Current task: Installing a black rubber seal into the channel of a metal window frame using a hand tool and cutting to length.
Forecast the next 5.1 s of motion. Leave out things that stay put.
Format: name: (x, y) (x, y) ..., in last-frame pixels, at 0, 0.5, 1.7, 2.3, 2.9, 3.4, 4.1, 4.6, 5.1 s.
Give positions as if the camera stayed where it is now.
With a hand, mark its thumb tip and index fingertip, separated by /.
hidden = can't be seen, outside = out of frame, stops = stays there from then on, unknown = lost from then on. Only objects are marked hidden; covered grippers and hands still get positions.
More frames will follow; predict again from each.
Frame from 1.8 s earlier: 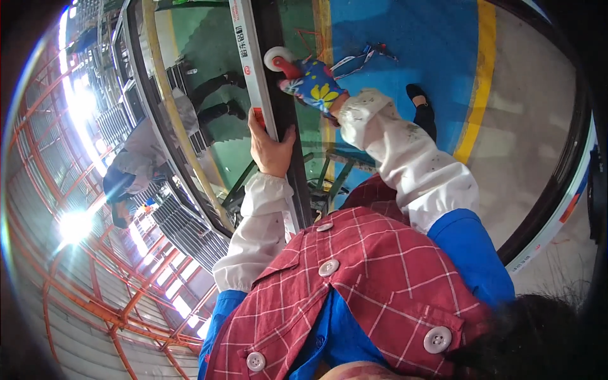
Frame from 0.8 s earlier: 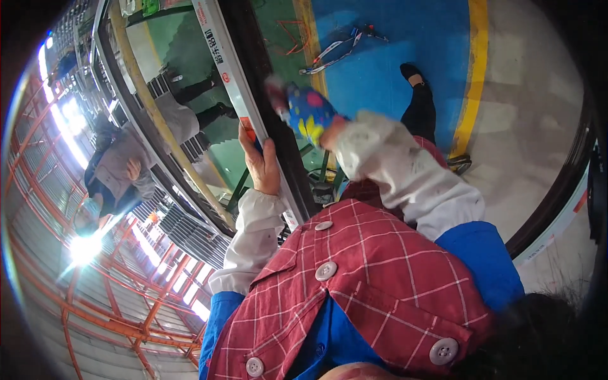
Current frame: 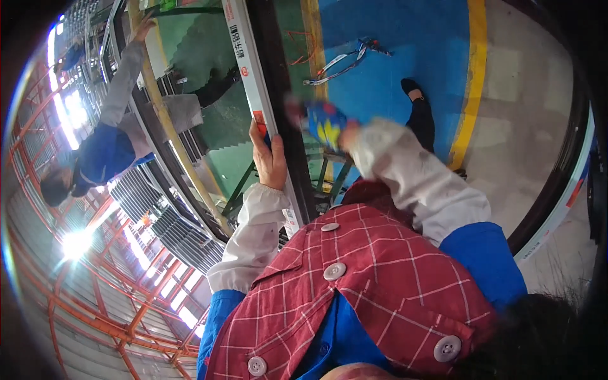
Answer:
red-handled seal roller with white wheel: (313, 122) (317, 127) (429, 154) (462, 140) (473, 28) outside outside outside outside
left hand: (276, 134)/(256, 116) (289, 135)/(271, 118) (314, 173)/(283, 162) (282, 17)/(239, 3) (497, 76)/(492, 50) outside outside outside outside
right hand: (294, 122)/(293, 112) (303, 119)/(312, 117) (421, 141)/(412, 140) (459, 125)/(450, 126) (477, 48)/(470, 20) unknown

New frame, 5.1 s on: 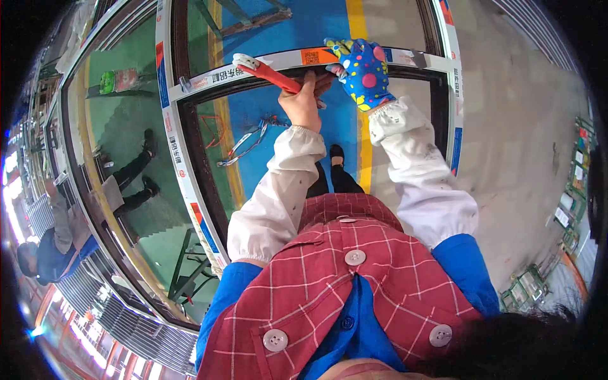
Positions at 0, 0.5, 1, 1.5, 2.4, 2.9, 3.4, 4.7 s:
red-handled seal roller with white wheel: (275, 78) (272, 104) (248, 135) (221, 129) (245, 112) (427, 109) (419, 110) (343, 103)
left hand: (311, 72)/(311, 70) (299, 114)/(290, 98) (242, 138)/(253, 122) (204, 125)/(222, 113) (228, 93)/(249, 94) (439, 92)/(438, 110) (426, 95)/(425, 110) (346, 92)/(351, 104)
right hand: (331, 65)/(328, 39) (310, 69)/(304, 44) (383, 82)/(390, 50) (447, 111)/(446, 112) (432, 107)/(434, 109) (449, 105)/(437, 107) (449, 106)/(439, 109) (460, 108)/(461, 108)

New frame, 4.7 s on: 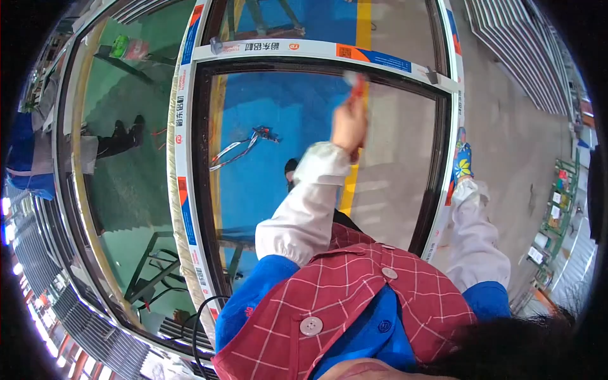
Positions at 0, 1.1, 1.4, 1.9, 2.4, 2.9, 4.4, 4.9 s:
red-handled seal roller with white wheel: (354, 109) (284, 52) (284, 52) (268, 49) (385, 152) (430, 125) (431, 133) (430, 153)
left hand: (360, 98)/(361, 111) (293, 65)/(277, 44) (294, 63)/(279, 42) (279, 59)/(267, 38) (393, 148)/(393, 148) (441, 106)/(438, 120) (439, 120)/(434, 134) (449, 133)/(439, 145)
right hand: (455, 133)/(455, 135) (312, 64)/(309, 42) (306, 63)/(310, 43) (322, 61)/(317, 40) (446, 158)/(466, 146) (429, 169)/(436, 157) (451, 177)/(439, 188) (454, 174)/(444, 192)

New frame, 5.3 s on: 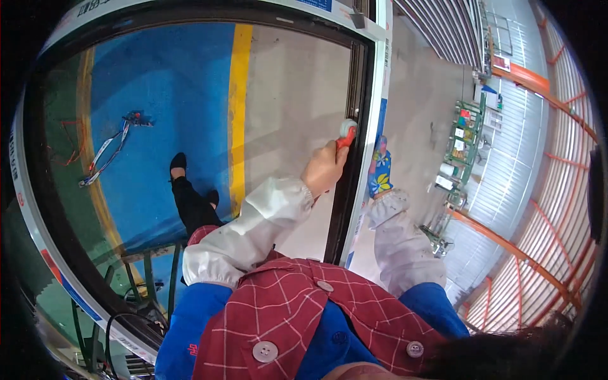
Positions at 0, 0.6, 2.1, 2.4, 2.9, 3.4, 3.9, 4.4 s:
red-handled seal roller with white wheel: (337, 152) (317, 247) (306, 263) (320, 252) (324, 142) (314, 240) (296, 224) (301, 253)
left hand: (347, 139)/(341, 147) (322, 247)/(315, 248) (318, 265)/(310, 269) (334, 247)/(324, 249) (351, 125)/(330, 143) (311, 253)/(308, 249) (370, 210)/(363, 204) (355, 193)/(340, 169)
right hand: (385, 139)/(360, 136) (381, 139)/(363, 140) (362, 191)/(355, 186) (362, 198)/(354, 192) (352, 198)/(349, 192) (312, 262)/(307, 252) (316, 225)/(303, 211) (317, 264)/(307, 248)

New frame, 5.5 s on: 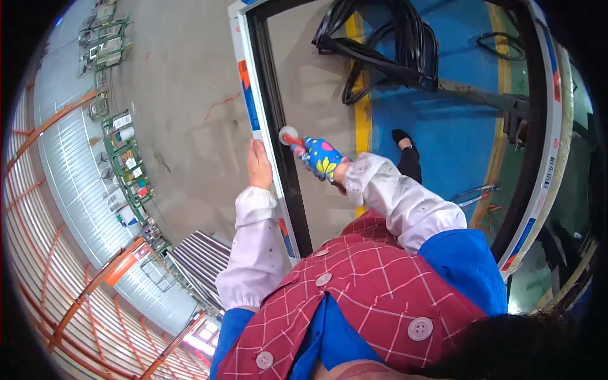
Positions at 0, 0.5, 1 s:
red-handled seal roller with white wheel: (309, 154) (283, 77) (311, 188)
right hand: (295, 147)/(299, 151) (265, 64)/(272, 72) (292, 180)/(294, 181)

